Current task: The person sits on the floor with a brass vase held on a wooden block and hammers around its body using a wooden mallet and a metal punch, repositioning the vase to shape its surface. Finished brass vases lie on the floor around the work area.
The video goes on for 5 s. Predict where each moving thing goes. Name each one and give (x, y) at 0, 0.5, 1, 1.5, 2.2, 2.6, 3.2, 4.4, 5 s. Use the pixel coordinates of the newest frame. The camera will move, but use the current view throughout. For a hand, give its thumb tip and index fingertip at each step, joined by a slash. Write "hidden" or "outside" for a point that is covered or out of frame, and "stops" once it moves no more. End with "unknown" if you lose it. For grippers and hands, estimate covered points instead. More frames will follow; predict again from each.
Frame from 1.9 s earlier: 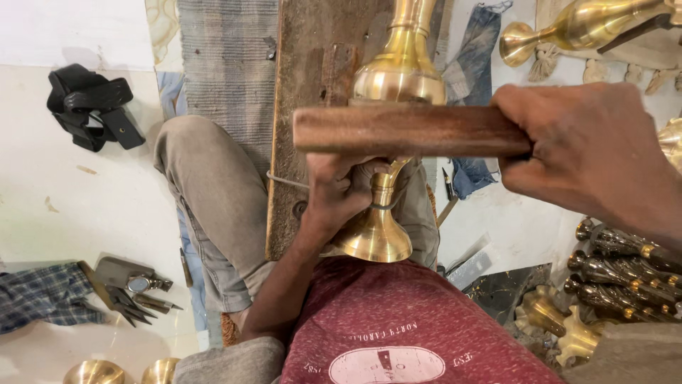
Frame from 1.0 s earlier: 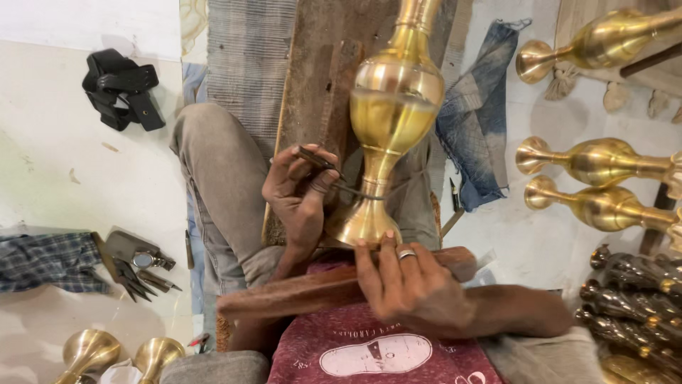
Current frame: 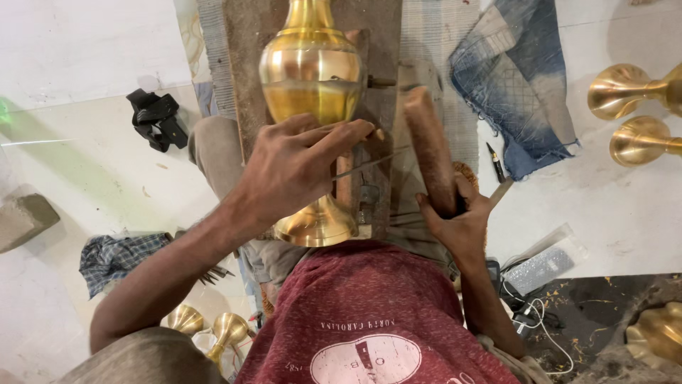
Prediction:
wooden mallet: (434, 155) (446, 158) (470, 130) (382, 154) (465, 108) (402, 116) (445, 75) (432, 59) (424, 92)
metal punch: (368, 134) (363, 146) (358, 146) (359, 146) (361, 145) (359, 146) (371, 130) (388, 117) (402, 139)
left hand: (336, 145)/(365, 126) (329, 162)/(361, 133) (330, 163)/(347, 135) (321, 165)/(330, 153) (318, 162)/(350, 137) (330, 161)/(354, 134) (360, 133)/(364, 116) (381, 131)/(382, 106) (389, 137)/(399, 122)
right hand: (419, 199)/(435, 188) (424, 201)/(432, 193) (428, 184)/(431, 180) (425, 182)/(433, 170) (450, 165)/(460, 156) (461, 163)/(467, 132) (489, 144)/(496, 127) (517, 117)/(516, 92) (537, 99)/(536, 69)

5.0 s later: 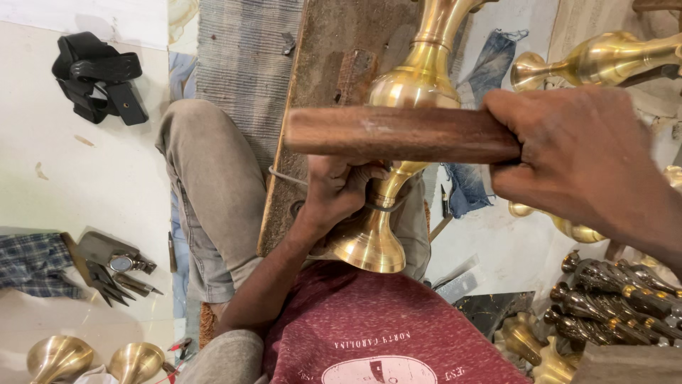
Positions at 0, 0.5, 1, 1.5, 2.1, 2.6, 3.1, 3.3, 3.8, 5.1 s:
brass vase with fluted rim: (413, 98) (413, 98) (414, 128) (389, 115) (412, 118) stops
wooden mallet: (413, 134) (388, 105) (330, 295) (316, 278) (371, 199) (370, 183) (399, 144) (382, 154) (383, 165) (414, 147)
metal punch: (382, 169) (380, 156) (315, 169) (348, 197) (360, 161) (351, 163) (342, 165) (334, 165) hidden hidden
left hand: (367, 164)/(384, 154) (371, 168)/(378, 157) (327, 182)/(301, 152) (349, 213)/(342, 174) (326, 163)/(362, 151) (316, 180)/(354, 154) (307, 182)/(335, 158) (296, 168)/(334, 154) (309, 177)/(361, 160) (368, 163)/(386, 152)
right hand: (500, 163)/(504, 142) (484, 163)/(486, 143) (382, 269)/(377, 246) (339, 263)/(358, 229) (364, 229)/(377, 221) (388, 213)/(397, 210) (391, 207)/(395, 194) (393, 203)/(397, 192) (417, 202)/(426, 186) (463, 179)/(474, 163)

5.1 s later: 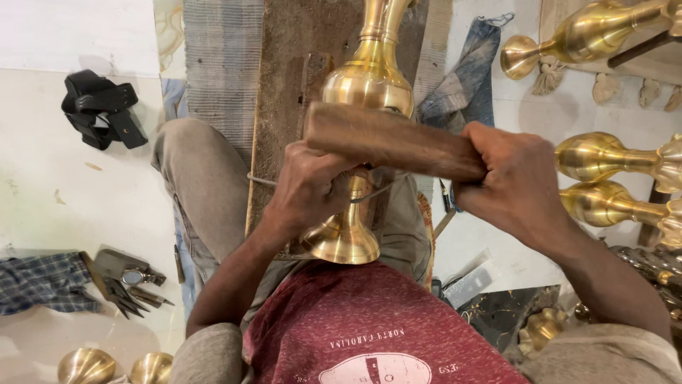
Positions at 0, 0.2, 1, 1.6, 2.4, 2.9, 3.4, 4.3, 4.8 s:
brass vase with fluted rim: (368, 96) (368, 96) (368, 96) (368, 96) (366, 111) stops
wooden mallet: (403, 143) (399, 130) (435, 116) (398, 81) (329, 282) (403, 208) (412, 170) (407, 127) (445, 101)
metal punch: hidden (370, 161) (379, 156) (376, 149) (295, 164) (356, 142) (349, 153) (338, 153) (341, 151)
left hand: (360, 163)/(375, 151) (359, 162)/(377, 141) (364, 156)/(380, 142) (365, 163)/(372, 140) (312, 176)/(289, 145) (335, 144)/(360, 128) (308, 162)/(353, 147) (301, 168)/(335, 142) (309, 169)/(339, 142)
right hand: (455, 170)/(464, 152) (453, 173)/(460, 151) (481, 169)/(493, 153) (470, 153)/(471, 132) (369, 230)/(373, 224) (364, 230)/(372, 220) (391, 205)/(399, 201) (407, 184)/(413, 172) (421, 173)/(428, 162)

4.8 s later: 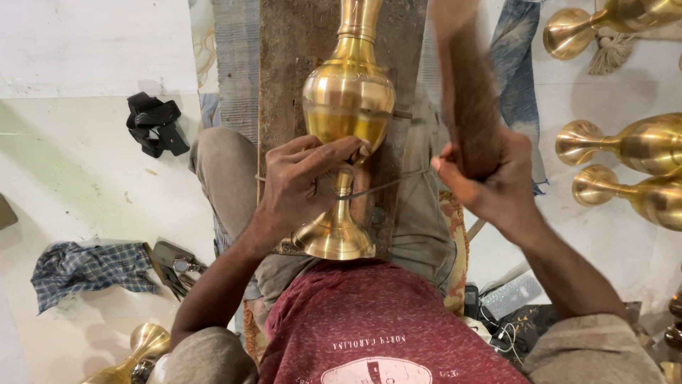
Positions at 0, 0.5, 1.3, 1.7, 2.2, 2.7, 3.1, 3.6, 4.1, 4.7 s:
wooden mallet: (469, 91) (373, 136) (470, 246) (415, 187) (426, 175) (429, 129) (415, 162) (432, 133) (409, 111) (454, 84)
metal punch: (359, 150) hidden hidden hidden hidden (354, 86) (361, 99) (375, 114) (354, 120) (375, 114)
left hand: (330, 169)/(355, 141) (333, 169)/(353, 141) (250, 296)/(240, 281) (266, 292)/(259, 283) (248, 278)/(245, 274) (359, 103)/(356, 64) (342, 118)/(363, 91) (338, 121)/(377, 98) (324, 135)/(354, 101) (331, 139)/(366, 102)
right hand: (445, 170)/(453, 158) (434, 167)/(451, 144) (383, 218)/(396, 214) (356, 198)/(365, 193) (370, 188)/(387, 176) (390, 179)/(401, 176) (402, 201)/(417, 198) (428, 182)/(445, 171) (458, 171)/(469, 155) (438, 160)/(454, 151)

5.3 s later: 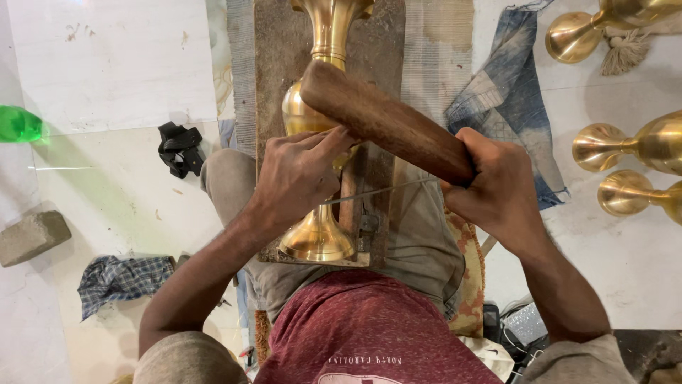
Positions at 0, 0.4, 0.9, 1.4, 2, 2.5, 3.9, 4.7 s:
wooden mallet: (392, 125) (393, 122) (396, 155) (421, 159) (410, 138) (386, 129) (398, 150) (420, 148)
metal punch: (354, 140) (357, 138) (351, 158) (330, 122) (355, 137) (341, 143) hidden (351, 132)
left hand: (329, 150)/(352, 122) (326, 162)/(347, 126) (340, 156)/(360, 140) (321, 121)/(333, 108) (327, 149)/(345, 124) (322, 154)/(337, 130) (343, 162)/(348, 154) (332, 139)/(349, 130)
right hand: (446, 181)/(454, 170) (438, 183)/(449, 170) (440, 194)/(453, 184) (423, 217)/(429, 203) (423, 187)/(440, 170) (445, 175)/(456, 156) (434, 190)/(450, 173) (441, 192)/(452, 188)

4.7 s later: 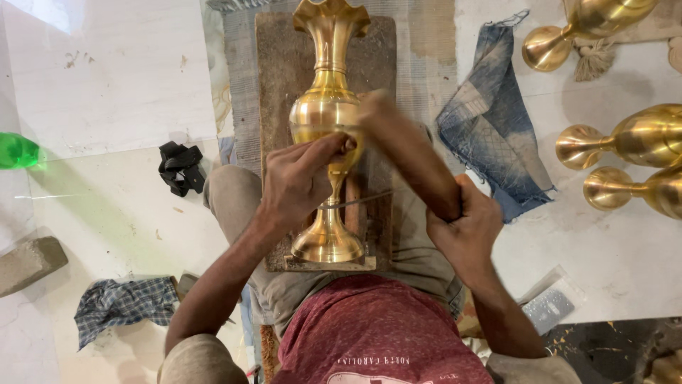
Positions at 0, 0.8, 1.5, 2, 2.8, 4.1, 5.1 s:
wooden mallet: (413, 156) (425, 144) (406, 149) (386, 143) (449, 188) (407, 127) (417, 102)
metal punch: (347, 143) (368, 150) (354, 155) (353, 157) (325, 138) (370, 152) (384, 137)
left hand: (330, 151)/(346, 141) (332, 160)/(365, 142) (333, 162)/(357, 149) (333, 168)/(356, 155) (331, 140)/(325, 125) (367, 144)/(377, 131) (363, 146)/(378, 128)
right hand: (436, 197)/(446, 192) (435, 192)/(442, 181) (431, 192)/(444, 183) (435, 188)/(449, 164) (395, 207)/(404, 208) (478, 158)/(488, 138) (477, 165)/(485, 136)

